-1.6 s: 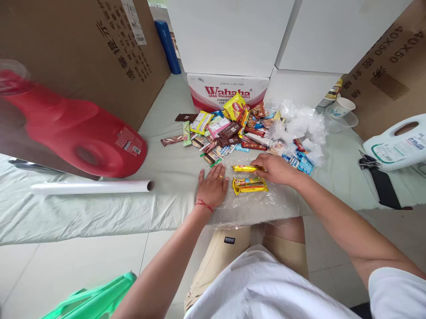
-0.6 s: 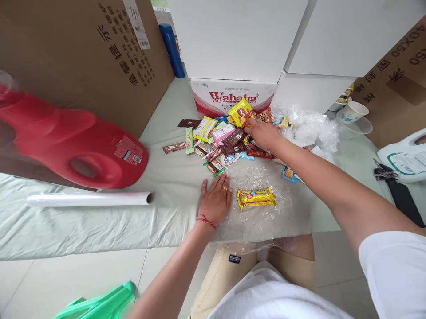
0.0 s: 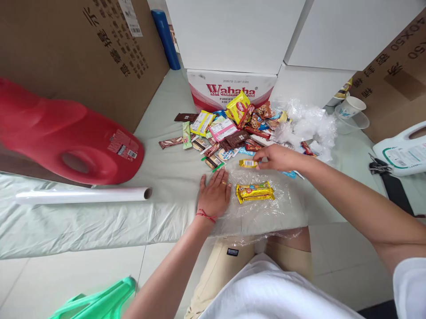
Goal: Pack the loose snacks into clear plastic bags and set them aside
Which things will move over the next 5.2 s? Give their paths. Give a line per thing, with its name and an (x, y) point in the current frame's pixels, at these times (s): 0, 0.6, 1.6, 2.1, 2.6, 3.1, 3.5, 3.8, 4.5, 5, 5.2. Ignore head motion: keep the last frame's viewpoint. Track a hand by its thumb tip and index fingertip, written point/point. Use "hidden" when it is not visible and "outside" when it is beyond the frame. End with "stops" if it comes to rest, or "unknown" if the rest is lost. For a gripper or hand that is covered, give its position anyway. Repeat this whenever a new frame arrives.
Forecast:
slim yellow snack bar: (255, 191) (255, 191) (255, 191) (255, 191) (255, 191) (250, 197) (250, 196) (251, 193) (259, 196) (247, 195) (246, 193)
small yellow snack packet: (249, 164) (247, 182) (252, 184) (252, 184) (252, 184) (250, 187) (251, 187) (252, 186) (258, 187) (244, 186) (243, 185)
bunch of yellow snack bars: (255, 192) (255, 192) (255, 192) (255, 192) (255, 192) (250, 200) (250, 199) (252, 196) (260, 200) (248, 198) (247, 196)
clear plastic wrap sheet: (260, 204) (260, 204) (260, 204) (252, 203) (249, 210) (242, 213) (248, 219) (251, 215) (254, 213) (247, 207) (242, 199)
left hand: (229, 184)/(229, 172) (229, 184)/(230, 171) (228, 184)/(228, 172) (223, 182)/(221, 168) (219, 191)/(211, 163) (209, 191)/(211, 191) (220, 187)/(229, 181) (251, 207)/(259, 203) (241, 204)/(255, 207) (232, 223)/(245, 196) (241, 221)/(243, 214)
right hand: (256, 167)/(253, 165) (253, 180)/(247, 181) (255, 209)/(245, 196) (253, 171)/(252, 166) (259, 184)/(256, 184) (260, 202)/(247, 199) (260, 204)/(247, 203) (262, 207)/(250, 204) (269, 196)/(263, 196) (256, 181)/(253, 183) (256, 181)/(254, 183)

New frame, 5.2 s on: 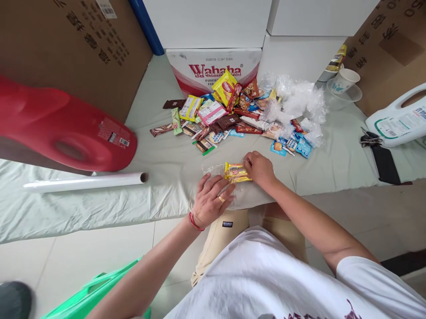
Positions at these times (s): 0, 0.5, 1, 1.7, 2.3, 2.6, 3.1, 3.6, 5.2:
slim yellow snack bar: (238, 173) (237, 173) (239, 173) (236, 174) (246, 173) (248, 173) (248, 175) (242, 176) (304, 161)
small yellow snack packet: (235, 166) (234, 166) (238, 165) (241, 165) (244, 165) (248, 165) (247, 166) hidden (292, 163)
bunch of yellow snack bars: (238, 175) (237, 175) (239, 175) (234, 177) (247, 175) (250, 175) (249, 176) (243, 178) (305, 161)
clear plastic wrap sheet: (232, 176) (229, 176) (236, 174) (244, 170) (253, 174) (256, 174) (256, 176) (243, 176) (304, 161)
left hand: (231, 196)/(232, 190) (196, 161)/(189, 154) (222, 169)/(220, 171) (229, 160)/(230, 161) (243, 177)/(241, 169) (243, 177)/(249, 166) (244, 181)/(254, 169) (244, 183)/(249, 165) (291, 153)/(298, 158)
right hand: (245, 160)/(244, 163) (245, 161)/(243, 162) (251, 160)/(246, 153) (233, 172)/(232, 171) (263, 159)/(261, 161) (271, 158)/(268, 163) (265, 169)/(269, 173) (249, 178)/(241, 170) (308, 164)/(302, 164)

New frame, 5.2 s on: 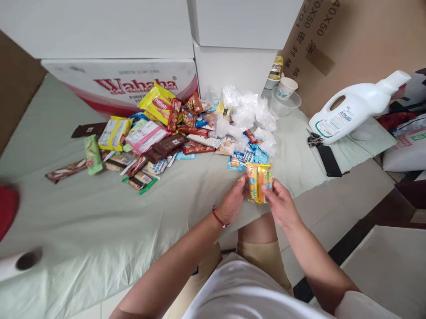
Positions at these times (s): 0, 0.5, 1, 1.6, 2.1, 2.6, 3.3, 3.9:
slim yellow snack bar: (259, 183) (273, 129) (280, 103) (295, 119) (297, 122) stops
bunch of yellow snack bars: (260, 183) (273, 129) (280, 103) (295, 119) (297, 122) stops
clear plastic wrap sheet: (259, 183) (273, 129) (280, 103) (295, 119) (297, 122) stops
clear plastic bowl: (285, 102) (285, 102) (281, 100) (298, 116) (300, 120) stops
clear plastic wrap sheet: (269, 149) (269, 149) (269, 149) (269, 149) (268, 151) (205, 215) (215, 199) (207, 186)
left hand: (245, 176)/(256, 176) (239, 170)/(251, 173) (241, 171)/(249, 175) (228, 178)/(224, 178) (232, 176)/(230, 182) (198, 208)/(202, 204) (198, 185)/(195, 188) (195, 180)/(189, 174)

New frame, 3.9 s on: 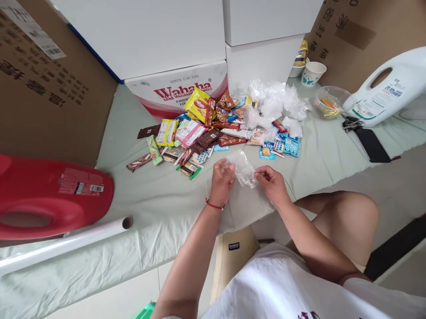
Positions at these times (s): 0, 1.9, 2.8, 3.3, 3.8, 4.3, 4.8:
clear plastic wrap sheet: (244, 171) (249, 171) (237, 195) (233, 191) (241, 189) (248, 193) (249, 257)
right hand: (254, 174)/(254, 176) (255, 168)/(252, 168) (271, 169)/(272, 169) (260, 168)/(266, 171) (263, 175)/(270, 178) (266, 170)/(264, 157) (314, 251)/(307, 252)

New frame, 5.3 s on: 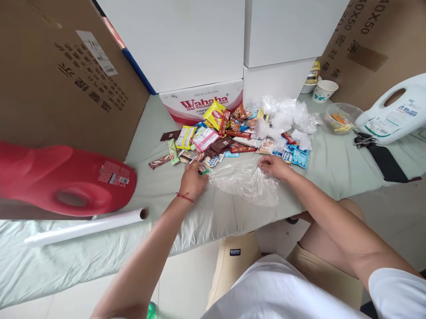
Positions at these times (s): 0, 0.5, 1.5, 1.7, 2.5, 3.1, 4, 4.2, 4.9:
clear plastic wrap sheet: (243, 181) (258, 180) (243, 185) (242, 182) (242, 197) (247, 193) (252, 195) (250, 194) (240, 195)
right hand: (256, 167)/(259, 167) (260, 162)/(259, 162) (252, 186)/(251, 186) (254, 202)/(253, 206) (258, 205)/(256, 190) (218, 233)/(209, 217) (218, 232)/(213, 221) (217, 232)/(210, 217) (230, 145)/(218, 138)

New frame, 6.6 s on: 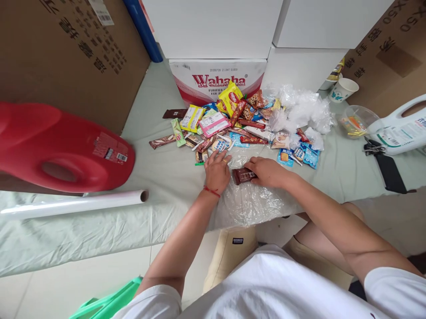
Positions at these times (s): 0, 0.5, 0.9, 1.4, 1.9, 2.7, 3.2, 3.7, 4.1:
clear plastic wrap sheet: (252, 188) (252, 188) (251, 190) (255, 187) (248, 170) (245, 170) (245, 171) (243, 176) (240, 180)
dark brown chocolate bar: (245, 175) (250, 174) (250, 174) (250, 174) (250, 174) (255, 175) (254, 175) (247, 175) (246, 177)
left hand: (225, 165)/(232, 158) (218, 161)/(226, 156) (228, 230)/(235, 213) (218, 209)/(222, 211) (215, 164)/(213, 164) (249, 181)/(255, 173) (248, 182)/(255, 173) (238, 189)/(247, 184) (216, 166)/(214, 163)
right hand: (253, 179)/(247, 170) (267, 188)/(260, 177) (283, 217)/(275, 202) (293, 198)/(286, 198) (277, 156)/(275, 157) (247, 150)/(244, 151) (246, 157)/(244, 151) (257, 182)/(240, 176) (258, 186)/(241, 182)

